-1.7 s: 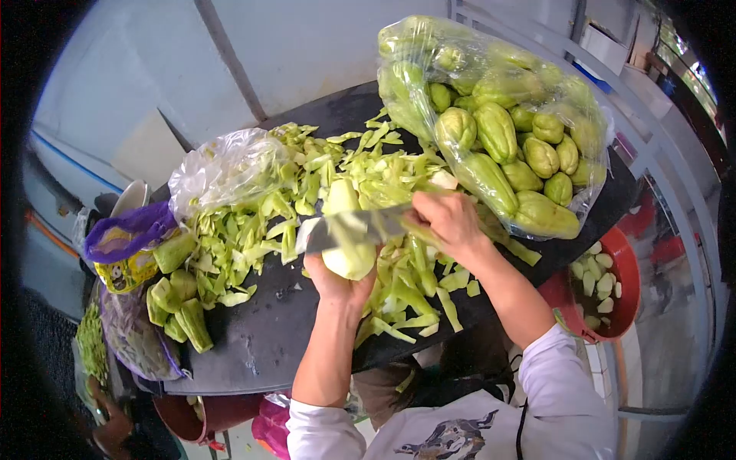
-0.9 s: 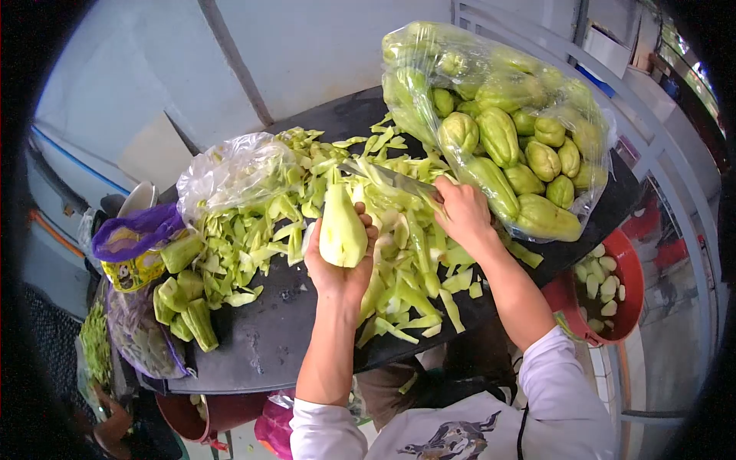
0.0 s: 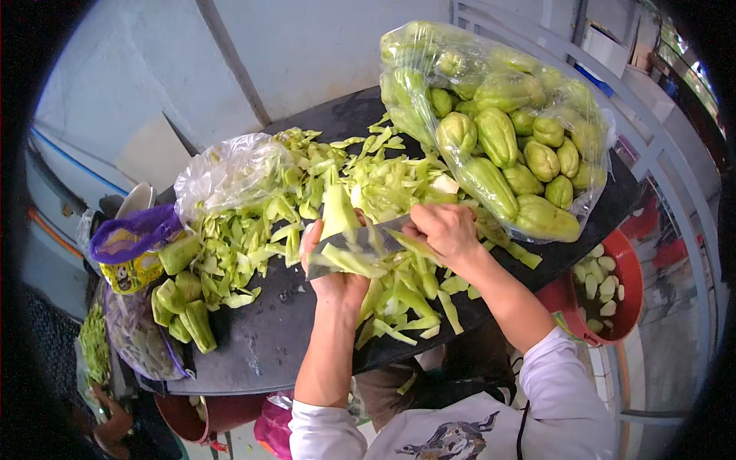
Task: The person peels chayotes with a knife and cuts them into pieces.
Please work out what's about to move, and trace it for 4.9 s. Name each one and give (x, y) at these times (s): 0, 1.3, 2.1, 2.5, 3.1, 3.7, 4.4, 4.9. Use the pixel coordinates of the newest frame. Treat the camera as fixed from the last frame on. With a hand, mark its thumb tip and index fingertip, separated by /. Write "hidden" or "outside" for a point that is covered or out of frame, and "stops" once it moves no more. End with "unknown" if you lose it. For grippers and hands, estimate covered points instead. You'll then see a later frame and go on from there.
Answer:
large knife with red handle: (370, 243) (395, 179) (402, 175) (431, 178) (478, 208) (465, 227) (415, 210) (393, 176)
peeled chayote: (339, 223) (330, 228) (332, 209) (337, 197) (333, 187) (320, 197) (323, 205) (334, 200)
left hand: (313, 223)/(337, 203) (307, 221)/(338, 197) (319, 222)/(307, 204) (411, 254)/(443, 206) (340, 197)/(333, 164) (323, 197)/(320, 192) (306, 191)/(327, 182) (311, 196)/(321, 181)
right hand: (410, 223)/(426, 223) (429, 199)/(437, 196) (437, 221)/(448, 206) (458, 225)/(478, 212) (505, 255)/(525, 247) (490, 271)/(484, 247) (427, 266)/(432, 250) (398, 223)/(411, 216)

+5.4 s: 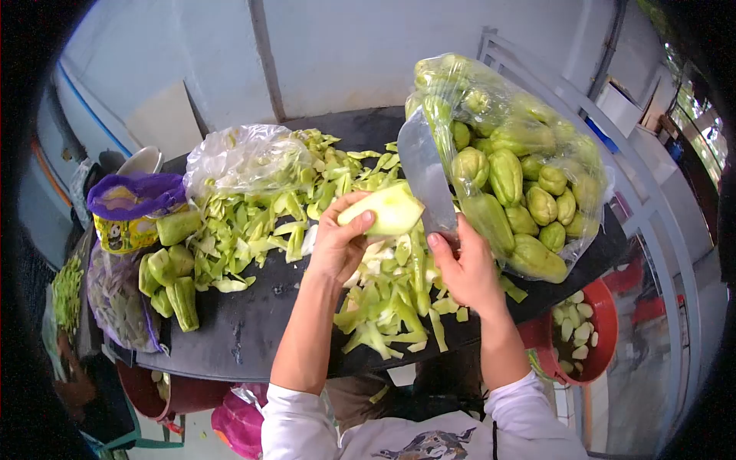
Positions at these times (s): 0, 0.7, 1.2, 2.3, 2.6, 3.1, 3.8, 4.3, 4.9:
large knife with red handle: (430, 190) (443, 188) (430, 192) (411, 187) (413, 190) (379, 213) (405, 221) (447, 217) (433, 199)
peeled chayote: (383, 212) (413, 225) (412, 232) (405, 241) (404, 241) (392, 225) (368, 221) (384, 220) (374, 227)
peeled chayote half: hidden hidden hidden hidden hidden hidden (402, 267) (428, 267) (428, 267)
left hand: (370, 213)/(370, 194) (418, 248)/(403, 207) (419, 250)/(403, 211) (350, 221)/(402, 201) (344, 229)/(396, 205) (323, 228)/(382, 195) (359, 214)/(358, 194) (389, 229)/(356, 196) (343, 212)/(371, 198)
right hand: (432, 237)/(440, 227) (420, 256)/(445, 226) (419, 257)/(432, 231) (387, 289)/(424, 220) (385, 286)/(426, 227) (385, 278)/(410, 259) (408, 251)/(412, 261) (426, 250)/(436, 238) (425, 233)/(429, 226)

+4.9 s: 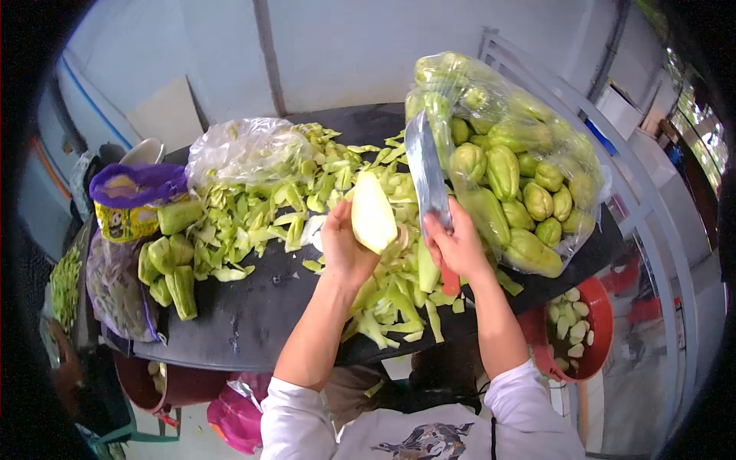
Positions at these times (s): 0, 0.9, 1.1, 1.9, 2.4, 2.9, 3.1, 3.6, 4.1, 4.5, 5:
large knife with red handle: (430, 190) (399, 221) (399, 219) (388, 210) (389, 215) (352, 255) (352, 256) (339, 241) (328, 223) (340, 214) (403, 196)
peeled chayote: (373, 214) (354, 213) (356, 213) (368, 225) (342, 215) (320, 215) (320, 216) (333, 218) (335, 215) (330, 213) (351, 215)
left hand: (343, 201)/(370, 188) (317, 194)/(352, 182) (322, 196)/(356, 185) (339, 201)/(368, 194) (310, 202)/(347, 194) (282, 212)/(316, 197) (282, 213)/(316, 198) (298, 213)/(328, 201) (295, 211)/(329, 199) (297, 204)/(332, 196) (316, 194)/(359, 192)
right hand: (422, 222)/(426, 216) (405, 262)/(414, 252) (403, 263)/(409, 249) (391, 259)/(393, 238) (404, 255)/(410, 247) (400, 285)/(395, 269) (400, 287)/(394, 272) (385, 277)/(385, 264) (373, 264)/(373, 251) (375, 259)/(374, 234) (413, 238)/(417, 235)

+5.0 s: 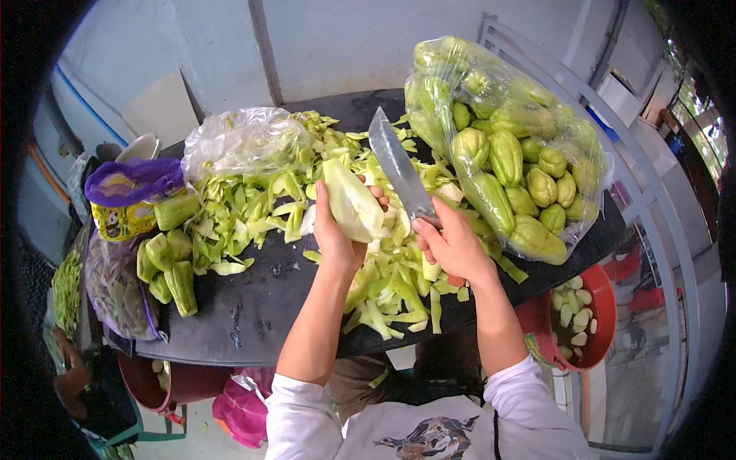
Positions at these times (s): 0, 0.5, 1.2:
large knife with red handle: (405, 182) (413, 220) (412, 219)
right hand: (416, 225)/(420, 223) (428, 252)/(430, 257) (424, 256)/(424, 258)

